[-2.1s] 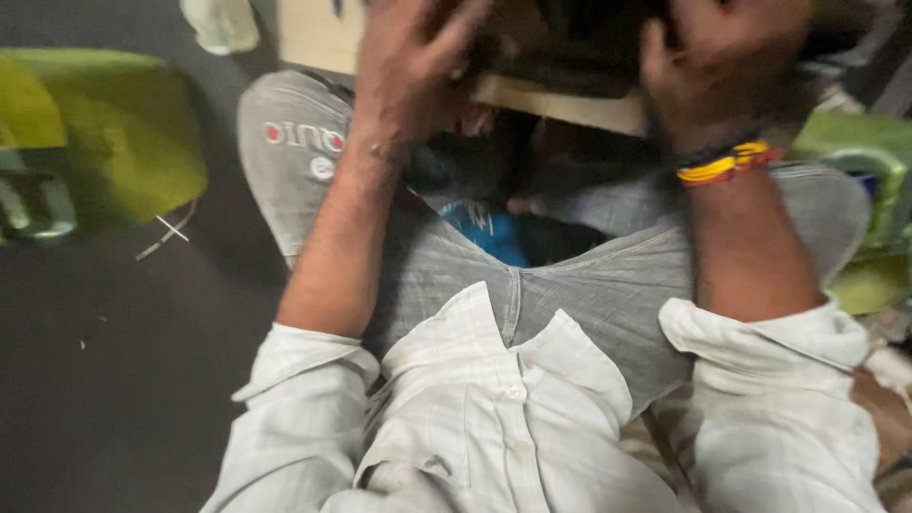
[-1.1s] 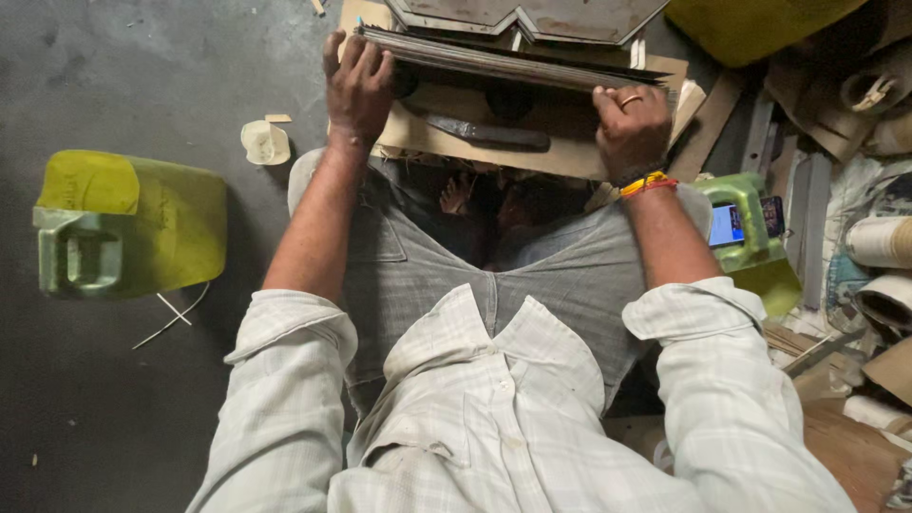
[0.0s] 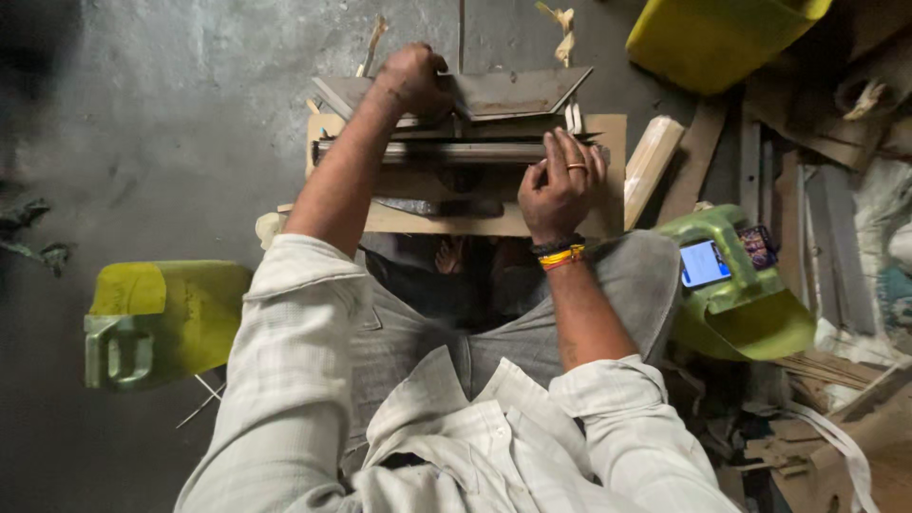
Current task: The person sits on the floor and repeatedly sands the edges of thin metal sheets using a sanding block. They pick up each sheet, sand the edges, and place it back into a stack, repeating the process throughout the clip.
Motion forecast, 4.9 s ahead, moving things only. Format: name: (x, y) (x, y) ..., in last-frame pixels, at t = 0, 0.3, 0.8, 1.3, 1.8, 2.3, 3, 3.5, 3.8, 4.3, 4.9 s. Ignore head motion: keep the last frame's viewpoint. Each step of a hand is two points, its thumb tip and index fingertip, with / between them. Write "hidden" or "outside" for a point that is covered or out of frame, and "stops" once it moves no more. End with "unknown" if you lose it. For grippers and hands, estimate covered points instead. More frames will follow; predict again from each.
rusty notched metal sheet: (456, 90) (459, 88) (452, 87) (453, 91) (457, 88) (475, 207) (534, 199) (531, 150) (511, 145) (489, 203) (491, 222)
left hand: (447, 91)/(440, 73) (453, 95)/(443, 75) (452, 99)/(443, 69) (440, 102)/(440, 76) (452, 102)/(447, 74) (451, 221)/(451, 197) (459, 236)/(506, 203) (446, 210)/(473, 167) (486, 214)/(513, 181) (510, 213)/(535, 194) (508, 205)/(530, 185)
right hand: (545, 157)/(549, 129) (545, 155)/(549, 129) (545, 159)/(549, 134) (545, 159)/(549, 135) (552, 166)/(555, 142) (571, 169)/(553, 155) (634, 177)/(628, 135) (611, 198)/(652, 180) (570, 193)/(599, 183) (576, 188)/(596, 179) (578, 196)/(601, 193)

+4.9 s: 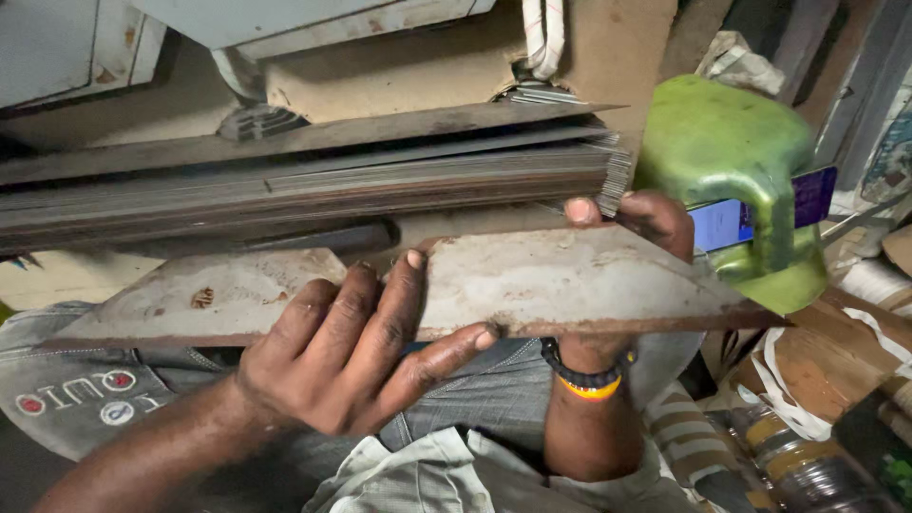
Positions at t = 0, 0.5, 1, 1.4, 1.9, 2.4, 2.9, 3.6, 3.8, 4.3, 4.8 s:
rusty notched metal sheet: (406, 292) (402, 282) (389, 280) (383, 273) (382, 274) (382, 257) (403, 263) (336, 251) (325, 163) hidden hidden
left hand: (440, 332)/(492, 319) (424, 309)/(480, 295) (397, 299)/(461, 289) (406, 308)/(461, 280) (413, 305)/(472, 274) (418, 285)/(478, 250) (411, 284)/(456, 255) (197, 279)/(203, 253) (149, 263)/(133, 253) (135, 265)/(135, 258) (154, 274)/(161, 269)
right hand: (581, 212)/(629, 208) (549, 259)/(615, 215) (564, 259)/(639, 215) (589, 265)/(624, 218) (587, 252)/(611, 222) (732, 257)/(712, 202) (713, 273)/(717, 239) (712, 253)/(693, 225) (733, 241)/(722, 239) (756, 255)/(739, 248) unknown

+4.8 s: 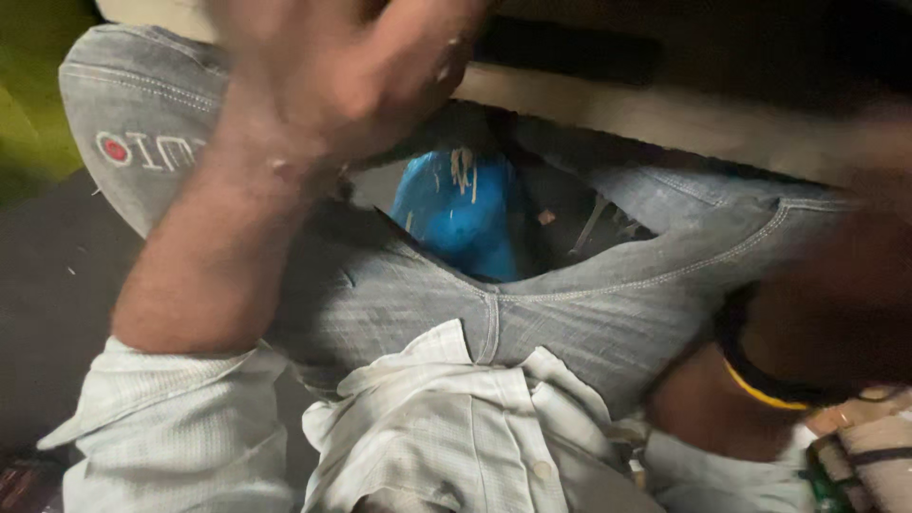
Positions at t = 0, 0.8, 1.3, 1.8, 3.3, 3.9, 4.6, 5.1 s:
dark-handled knife: (520, 46) (500, 95) (326, 64) (309, 51) (385, 19) (444, 136) stops
left hand: (397, 19)/outside (503, 117)/(520, 71) (387, 27)/outside (456, 9)/outside (371, 122)/(323, 46) (278, 48)/outside (279, 34)/outside outside

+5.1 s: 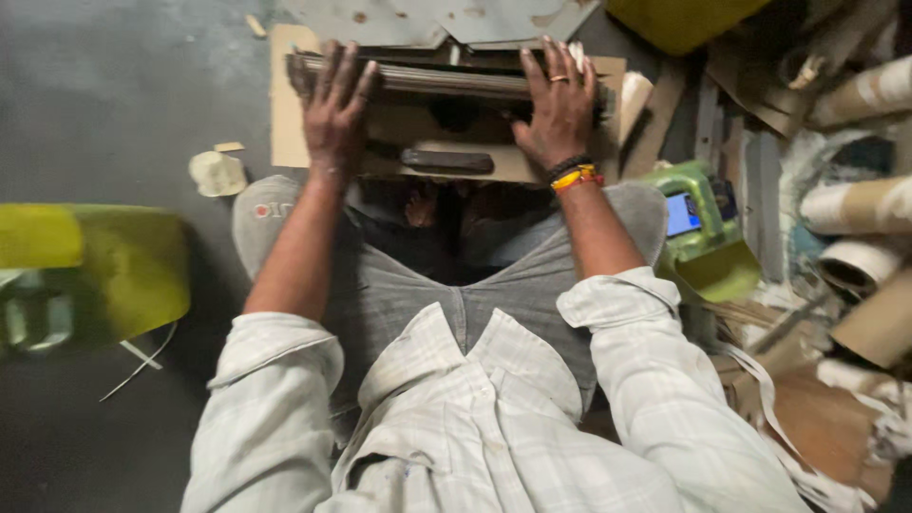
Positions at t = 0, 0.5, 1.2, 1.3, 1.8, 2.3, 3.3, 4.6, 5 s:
grey notched metal sheet: (442, 14) (444, 8) (457, 5) (458, 2) outside outside outside outside outside
left hand: (356, 96)/(375, 64) (426, 23)/outside (437, 32)/(432, 7) (437, 37)/(433, 7) (440, 27)/(436, 13) (456, 35)/(444, 22) (451, 26)/(456, 8) (470, 56)/outside (445, 56)/outside
right hand: (516, 119)/(528, 51) (520, 114)/(531, 52) (526, 107)/(534, 47) (526, 107)/(535, 48) (555, 85)/(571, 32) (613, 21)/outside (610, 13)/(605, 1) outside (614, 22)/outside

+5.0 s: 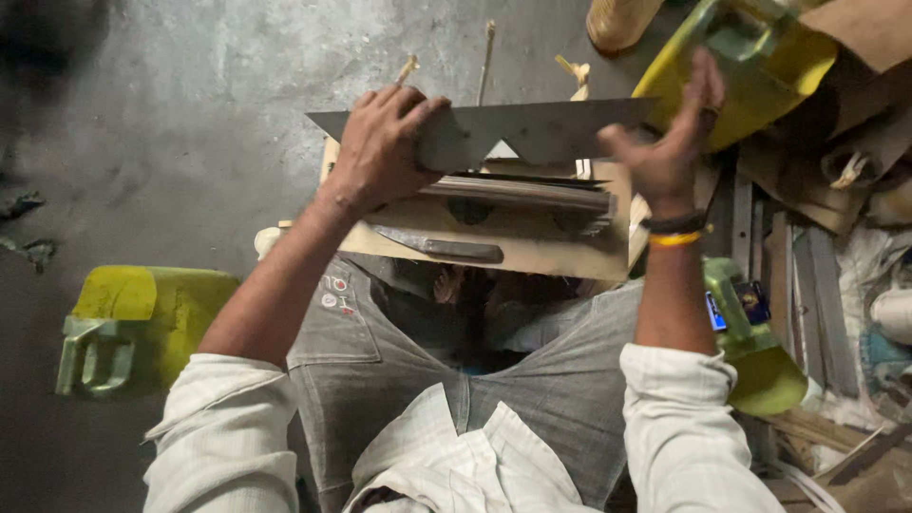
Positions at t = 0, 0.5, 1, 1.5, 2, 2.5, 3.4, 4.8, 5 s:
grey notched metal sheet: (487, 131) (476, 175) (467, 222) (451, 203) (465, 192) (466, 195) (451, 192) (409, 193) (409, 190)
left hand: (442, 167)/(445, 101) (416, 205)/(392, 135) (386, 206)/(389, 165) (359, 200)/(302, 165) (347, 191)/(310, 183) (354, 193)/(323, 186) (354, 194)/(325, 186) (352, 210)/(327, 189) (351, 211)/(329, 190)
right hand: (601, 138)/(669, 58) (503, 195)/(493, 162) (480, 243)/(473, 204) (470, 220)/(471, 201) (468, 204)/(471, 190) (472, 206)/(473, 198) (456, 195)/(455, 189) (432, 200)/(423, 190) (428, 195)/(423, 188)

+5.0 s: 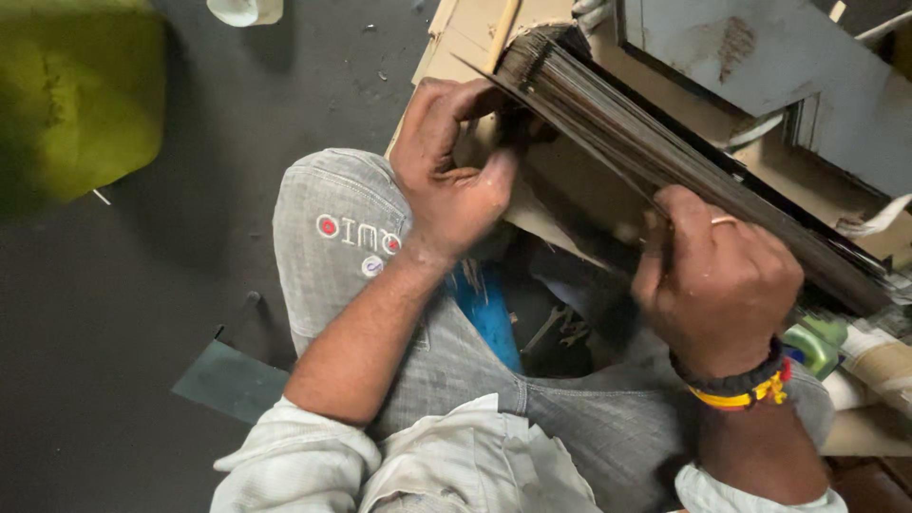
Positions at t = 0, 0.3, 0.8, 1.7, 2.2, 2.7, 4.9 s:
grey notched metal sheet: (648, 200) (657, 205) (658, 209) (665, 210) (691, 215) (692, 222) (683, 219)
left hand: (499, 142)/(488, 90) (481, 95)/(473, 61) (456, 63)/(467, 50) (481, 81)/(476, 55) unknown
right hand: (659, 210)/(664, 198) (655, 213)/(667, 202) (652, 212)/(666, 207) (655, 212)/(667, 197) (696, 245)/(722, 229) (734, 260)/(725, 237) (737, 264)/(735, 243)

